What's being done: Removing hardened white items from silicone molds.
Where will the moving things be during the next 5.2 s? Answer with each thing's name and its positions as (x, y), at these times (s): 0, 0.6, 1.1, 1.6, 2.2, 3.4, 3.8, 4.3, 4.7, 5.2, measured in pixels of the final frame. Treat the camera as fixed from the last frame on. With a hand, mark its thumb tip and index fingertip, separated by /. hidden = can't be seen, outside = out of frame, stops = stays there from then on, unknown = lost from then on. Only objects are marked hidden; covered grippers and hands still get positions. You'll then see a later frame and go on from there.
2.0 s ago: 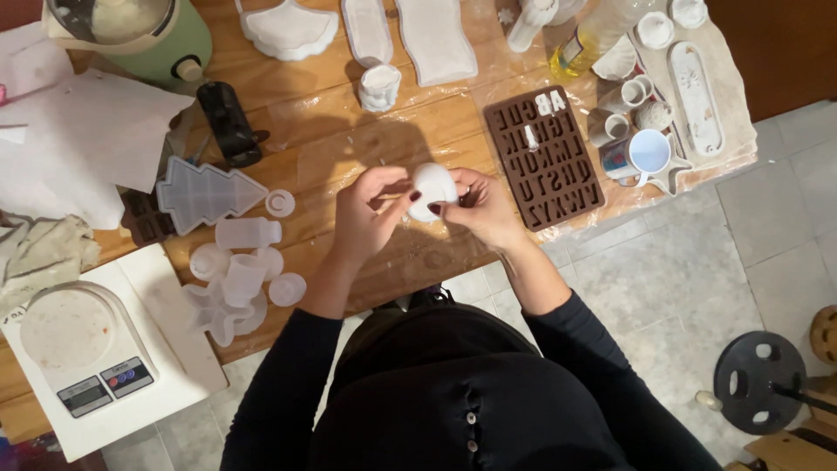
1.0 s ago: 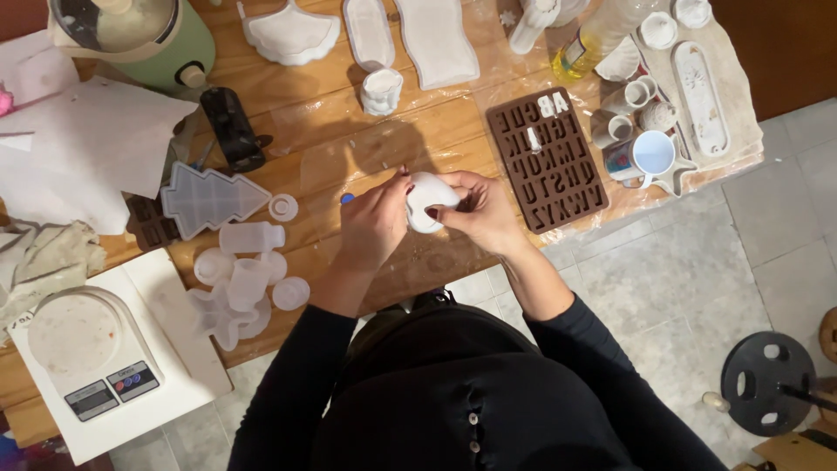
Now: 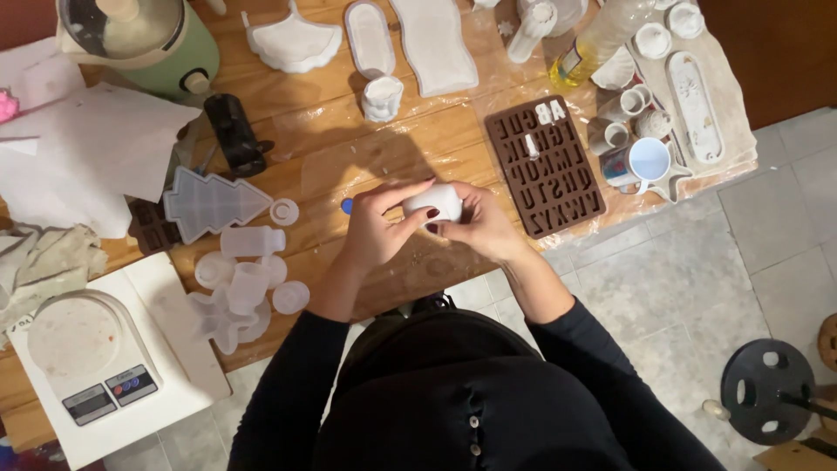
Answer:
translucent heart-shaped silicone mold: (433, 204) (438, 202) (434, 182) (429, 202) (410, 221) (443, 214) (453, 213) (459, 216) (451, 212) (453, 219)
left hand: (428, 209)/(427, 178) (415, 198)/(418, 185) (407, 190)/(409, 182) (412, 199)/(413, 173) (380, 199)/(383, 197) (413, 200)/(417, 181) (435, 211)/(435, 181) (425, 201)/(435, 178) (414, 197)/(419, 184) (418, 188)/(424, 195)
right hand: (433, 224)/(428, 199) (437, 226)/(433, 209) (426, 200)/(428, 184) (425, 220)/(424, 194) (413, 234)/(412, 208) (435, 232)/(437, 211) (446, 231)/(447, 212) (449, 230)/(451, 211) (449, 229)/(451, 208) (459, 242)/(457, 219)

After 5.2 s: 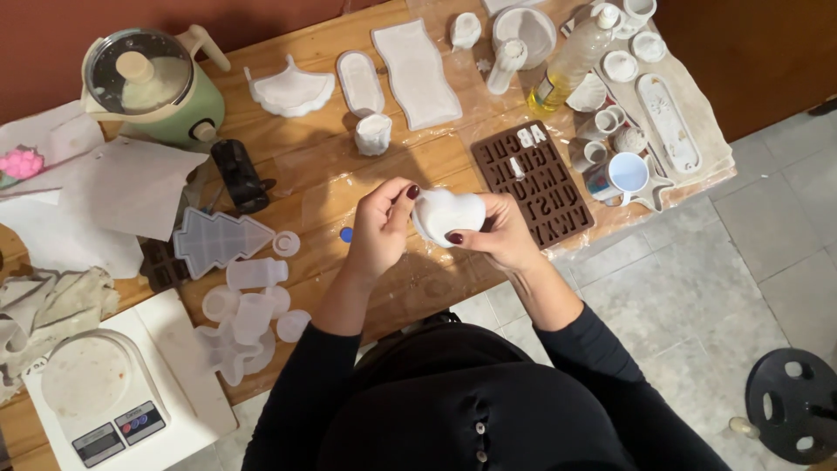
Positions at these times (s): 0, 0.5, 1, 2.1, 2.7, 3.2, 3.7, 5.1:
translucent heart-shaped silicone mold: (447, 216) (452, 228) (448, 201) (426, 225) (426, 217) (429, 209) (423, 183) (427, 198)
white heart-shaped cast dish: (449, 218) (452, 230) (446, 203) (424, 226) (426, 221) (429, 210) (423, 184) (428, 200)
left hand: (412, 191)/(419, 197) (419, 214)/(434, 206) (416, 199)/(432, 188) (403, 196)/(416, 206) (398, 194)/(408, 200) (404, 199)/(422, 195) (407, 193)/(394, 183) (395, 178)/(412, 178)
right hand: (455, 237)/(451, 216) (465, 249)/(457, 229) (467, 210)/(446, 190) (449, 225)/(443, 206) (451, 190)/(441, 193) (443, 190)/(436, 190) (450, 185)/(441, 177) (434, 208)/(426, 186)

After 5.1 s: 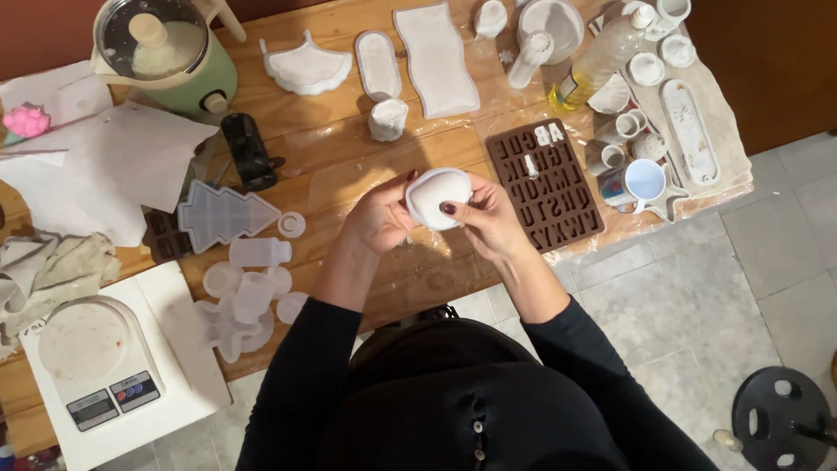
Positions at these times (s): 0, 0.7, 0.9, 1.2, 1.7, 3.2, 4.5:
translucent heart-shaped silicone mold: (438, 198) (442, 195) (444, 194) (453, 171) (451, 186) (428, 181) (432, 173)
white heart-shaped cast dish: (439, 200) (444, 197) (446, 194) (455, 171) (452, 186) (433, 183) (436, 176)
left hand: (408, 174)/(425, 175) (404, 184)/(410, 181) (406, 180)/(414, 175) (420, 188)/(421, 173) (429, 190)/(425, 167) (411, 160)/(418, 157) (424, 175)/(420, 152)
right hand: (446, 210)/(439, 185) (440, 213)/(443, 162) (451, 207)/(443, 161) (462, 185)/(463, 143) (445, 203)/(451, 169) (431, 206)/(439, 159) (429, 201)/(453, 152)

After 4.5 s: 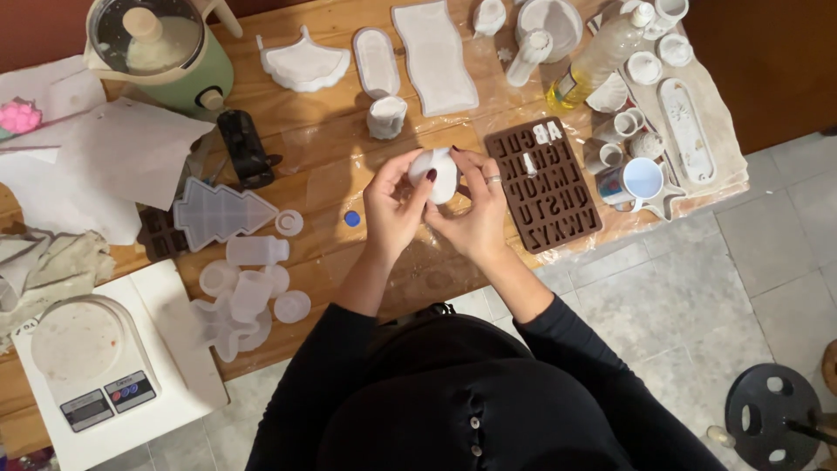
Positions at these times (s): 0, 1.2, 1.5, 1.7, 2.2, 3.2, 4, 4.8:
translucent heart-shaped silicone mold: (432, 174) (429, 187) (426, 200) (426, 198) (353, 236) (400, 242) (412, 248) (400, 241)
white heart-shaped cast dish: (435, 177) (438, 188) (441, 198) (447, 192) (478, 187) (434, 184) (437, 185) (424, 181)
left hand: (424, 176)/(420, 152) (405, 162)/(423, 169) (424, 161)/(423, 178) (421, 154)/(416, 171) (336, 189)/(344, 211) (410, 200)/(419, 188) (418, 200)/(424, 197) (402, 197)/(407, 182)
right hand: (429, 202)/(452, 153) (440, 214)/(443, 158) (435, 222)/(433, 177) (436, 220)/(434, 176) (505, 178)/(459, 173) (461, 202)/(455, 188) (434, 214)/(442, 192) (456, 208)/(475, 211)

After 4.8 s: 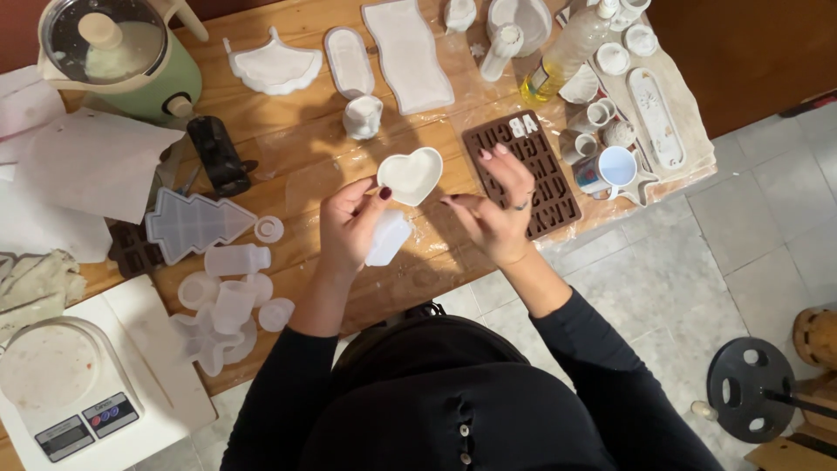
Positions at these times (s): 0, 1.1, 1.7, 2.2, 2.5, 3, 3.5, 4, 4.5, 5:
translucent heart-shaped silicone mold: (387, 237) (410, 280) (410, 270) (412, 275) (398, 283) (379, 293) (373, 302) (374, 311) (373, 307) (418, 189)
white heart-shaped cast dish: (409, 175) (409, 216) (396, 211) (405, 218) (408, 206) (501, 168) (601, 75) (573, 84) (583, 79) (583, 79)
left hand: (388, 193)/(392, 177) (412, 221)/(427, 233) (407, 214)/(417, 219) (413, 222)/(424, 229) (389, 199)/(386, 209) (377, 250)/(379, 264) (367, 261)/(370, 278) (363, 276)/(368, 290) (357, 265)/(363, 280) (391, 147)/(402, 157)
right hand: (442, 202)/(462, 205) (402, 229)/(399, 185) (432, 200)/(415, 176) (438, 184)/(420, 189) (429, 217)/(423, 195) (519, 171)/(517, 175) (620, 71)/(623, 70) (584, 83)/(590, 81) (621, 53)/(621, 63) (451, 189)/(438, 188)

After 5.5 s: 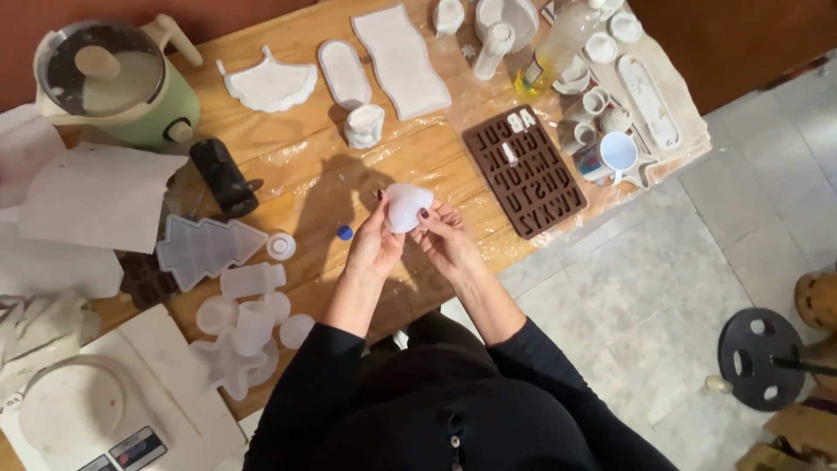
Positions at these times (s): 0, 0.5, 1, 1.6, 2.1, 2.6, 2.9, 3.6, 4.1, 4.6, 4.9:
translucent heart-shaped silicone mold: (407, 207) (425, 230) (422, 245) (408, 254) (421, 257) (435, 236) (445, 218) (428, 215) (427, 215) (437, 213) (454, 221)
left hand: (380, 199)/(395, 194) (407, 239)/(407, 209) (406, 241)/(402, 216) (394, 234)/(403, 231) (413, 247)/(420, 237) (411, 240)/(414, 228) (423, 231)/(424, 206) (417, 220)/(409, 223) (419, 223)/(415, 204) (425, 225)/(422, 208) (437, 237)/(437, 219)
right hand: (423, 211)/(415, 199) (439, 204)/(427, 196) (436, 231)/(421, 215) (433, 244)/(415, 239) (431, 249)/(434, 243) (448, 220)/(445, 217) (454, 216)/(450, 212) (448, 214)/(452, 216) (445, 214)/(447, 210) (447, 231)/(449, 195) (465, 220)/(453, 205)

